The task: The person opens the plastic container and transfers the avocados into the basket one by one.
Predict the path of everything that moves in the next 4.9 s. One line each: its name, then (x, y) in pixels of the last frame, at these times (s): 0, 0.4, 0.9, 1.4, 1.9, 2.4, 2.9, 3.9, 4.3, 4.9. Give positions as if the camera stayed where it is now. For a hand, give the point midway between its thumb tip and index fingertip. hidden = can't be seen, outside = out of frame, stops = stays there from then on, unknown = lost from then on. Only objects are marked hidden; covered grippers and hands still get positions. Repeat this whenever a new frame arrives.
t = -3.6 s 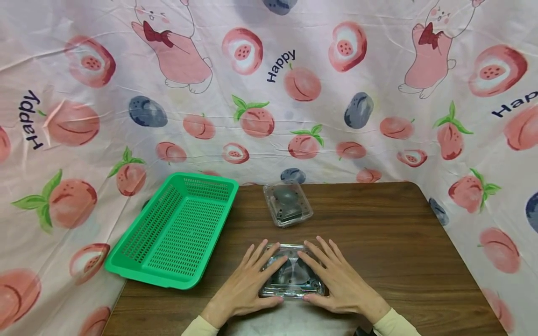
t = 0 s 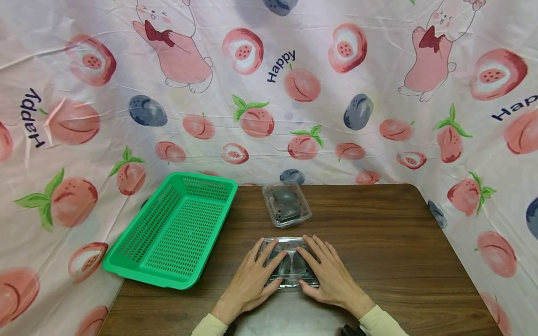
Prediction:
left hand: (276, 263) (275, 262) (275, 261) (275, 261) (275, 261) (275, 259) (276, 261) (274, 259) (270, 257) (271, 252)
right hand: (290, 264) (289, 264) (290, 264) (289, 263) (289, 264) (290, 262) (292, 259) (300, 251) (308, 251) (310, 258)

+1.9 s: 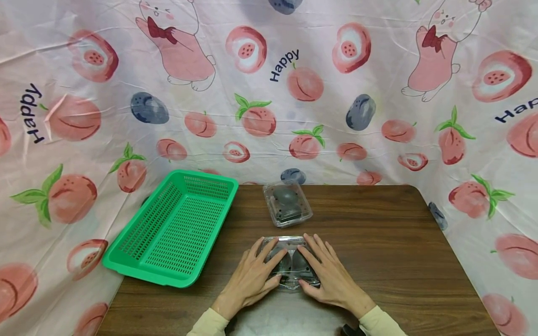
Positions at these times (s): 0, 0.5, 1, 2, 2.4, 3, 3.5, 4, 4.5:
left hand: (275, 260) (275, 258) (276, 260) (274, 258) (271, 256) (271, 251) (272, 241) (270, 228) (270, 217)
right hand: (289, 263) (290, 262) (292, 258) (301, 251) (308, 250) (310, 257) (309, 260) (305, 261) (303, 262)

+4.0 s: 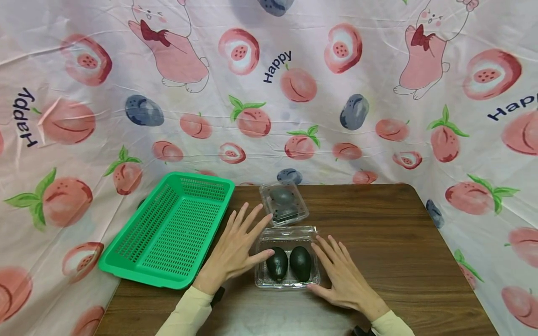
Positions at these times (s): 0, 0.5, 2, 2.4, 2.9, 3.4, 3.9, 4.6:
left hand: (263, 231) (264, 220) (263, 199) (263, 198) unknown

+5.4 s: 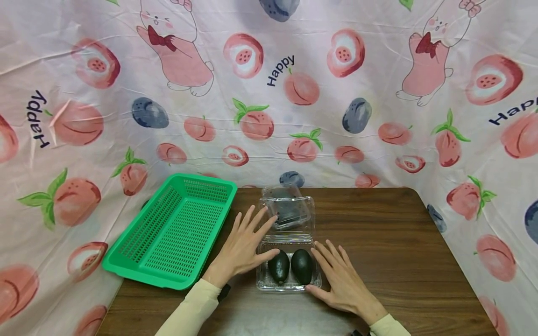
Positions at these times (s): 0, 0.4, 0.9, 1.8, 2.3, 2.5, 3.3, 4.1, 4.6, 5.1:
dark green avocado: (278, 266) (278, 266) (278, 266) (279, 266) (280, 266) (280, 266) (279, 265) (275, 261) (273, 257) (272, 251)
left hand: (268, 233) (272, 245) (274, 256) (279, 263) (279, 263) (280, 263) (279, 261) (276, 259) (273, 256) (272, 252)

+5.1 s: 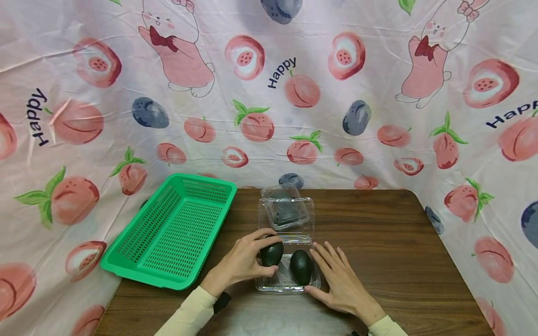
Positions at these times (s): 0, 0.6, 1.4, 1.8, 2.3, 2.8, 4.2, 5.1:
dark green avocado: (271, 252) (268, 243) (251, 226) (236, 216) (226, 210) (215, 202) (207, 205) (211, 207)
left hand: (271, 253) (267, 243) (250, 226) (234, 217) (223, 210) (212, 201) (204, 203) (208, 205)

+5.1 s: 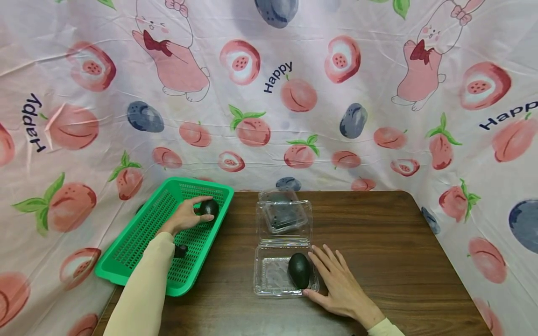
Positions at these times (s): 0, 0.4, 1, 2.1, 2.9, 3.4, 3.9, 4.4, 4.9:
left hand: (205, 207) (205, 209) (206, 209) (201, 204) (200, 197) unknown

